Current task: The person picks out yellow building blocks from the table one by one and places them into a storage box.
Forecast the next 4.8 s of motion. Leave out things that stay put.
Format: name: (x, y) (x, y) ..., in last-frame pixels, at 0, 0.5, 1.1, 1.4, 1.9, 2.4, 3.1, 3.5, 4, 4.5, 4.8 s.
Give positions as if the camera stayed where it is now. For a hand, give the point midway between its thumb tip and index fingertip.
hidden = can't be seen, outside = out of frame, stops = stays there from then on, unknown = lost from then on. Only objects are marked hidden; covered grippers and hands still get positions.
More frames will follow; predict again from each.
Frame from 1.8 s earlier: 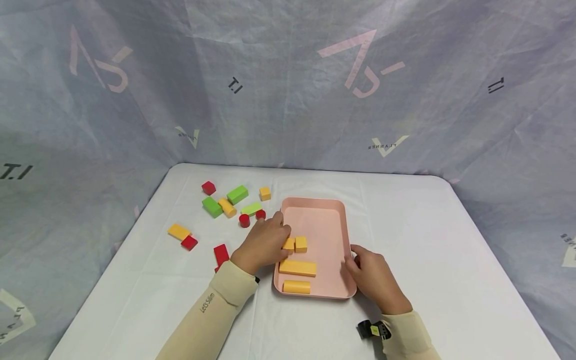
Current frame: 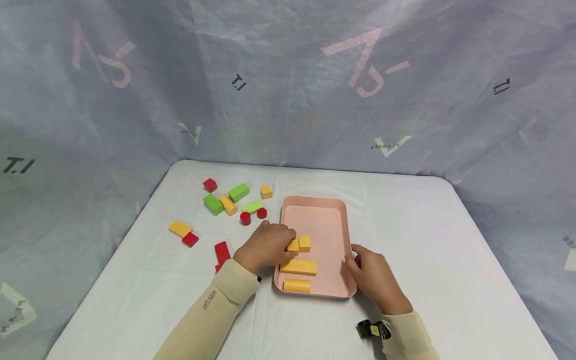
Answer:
left hand: (294, 252) (291, 247) (265, 228) (228, 215) (174, 212) (156, 216) (160, 222) (172, 224) (179, 228) (185, 231) (186, 233)

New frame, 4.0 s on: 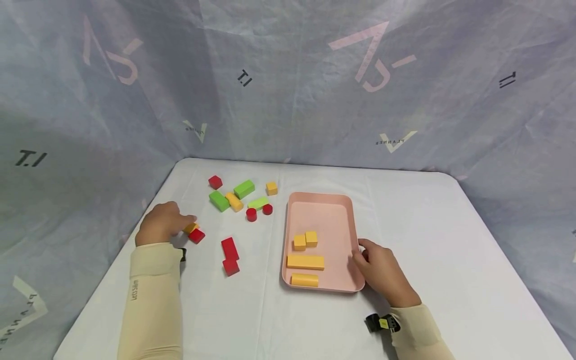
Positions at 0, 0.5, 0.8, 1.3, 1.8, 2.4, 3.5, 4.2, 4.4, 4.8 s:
flat yellow rectangular block: (191, 227) (195, 227) hidden hidden hidden hidden (220, 206) (233, 207) (237, 208) (243, 211)
left hand: (185, 224) (191, 227) (193, 229) (192, 228) (192, 226) (199, 218) (223, 207) (234, 205) (237, 207) (245, 210)

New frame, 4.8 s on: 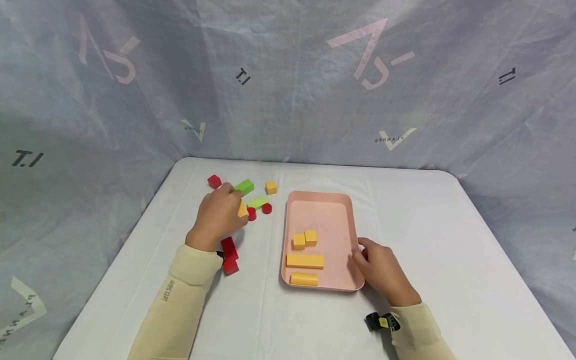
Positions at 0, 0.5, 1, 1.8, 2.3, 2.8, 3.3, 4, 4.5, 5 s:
flat yellow rectangular block: (242, 210) (251, 212) (261, 215) (273, 220) (283, 228) (292, 236) (298, 243) (307, 255) stops
left hand: (244, 209) (253, 210) (265, 211) (279, 218) (290, 226) (297, 234) (301, 239) (312, 254) (317, 260) (317, 262)

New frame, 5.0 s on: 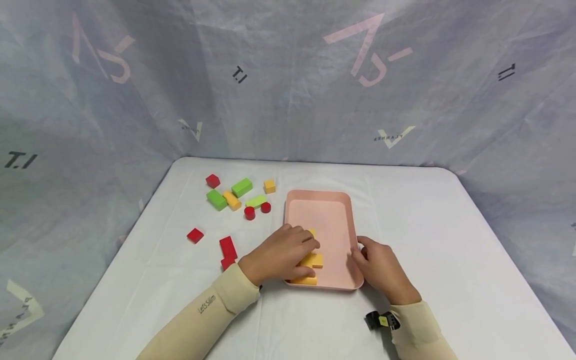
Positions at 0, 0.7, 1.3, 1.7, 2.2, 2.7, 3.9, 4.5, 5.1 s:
left hand: (316, 262) (312, 261) (299, 242) (288, 229) (273, 218) (264, 213) (240, 201) (235, 203) (235, 204)

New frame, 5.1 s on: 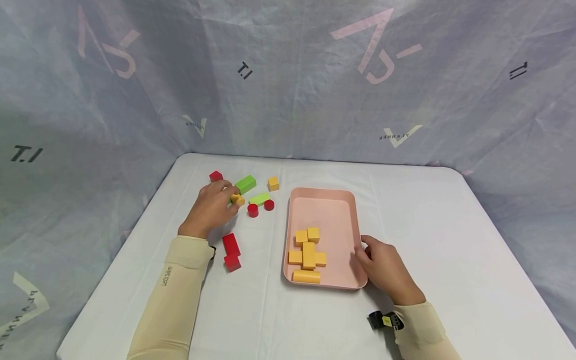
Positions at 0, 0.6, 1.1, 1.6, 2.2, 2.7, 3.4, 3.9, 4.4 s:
narrow oblong yellow block: (237, 199) (240, 202) (238, 202) (237, 207) (237, 203) (240, 201) (257, 204) (264, 203) (274, 208)
left hand: (238, 201) (239, 204) (239, 206) (240, 211) (240, 203) (243, 202) (259, 206) (268, 206) (278, 213)

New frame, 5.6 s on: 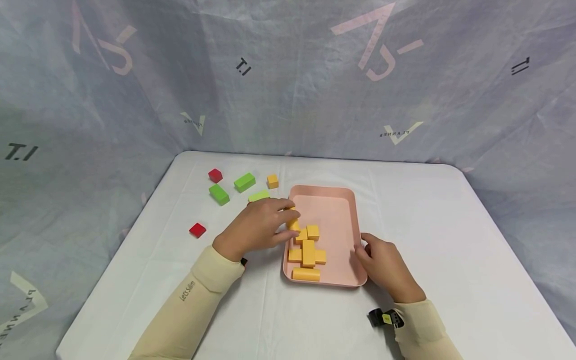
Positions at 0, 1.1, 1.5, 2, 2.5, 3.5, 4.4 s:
narrow oblong yellow block: (293, 224) (294, 245) (295, 250) stops
left hand: (297, 227) (300, 246) (300, 251) stops

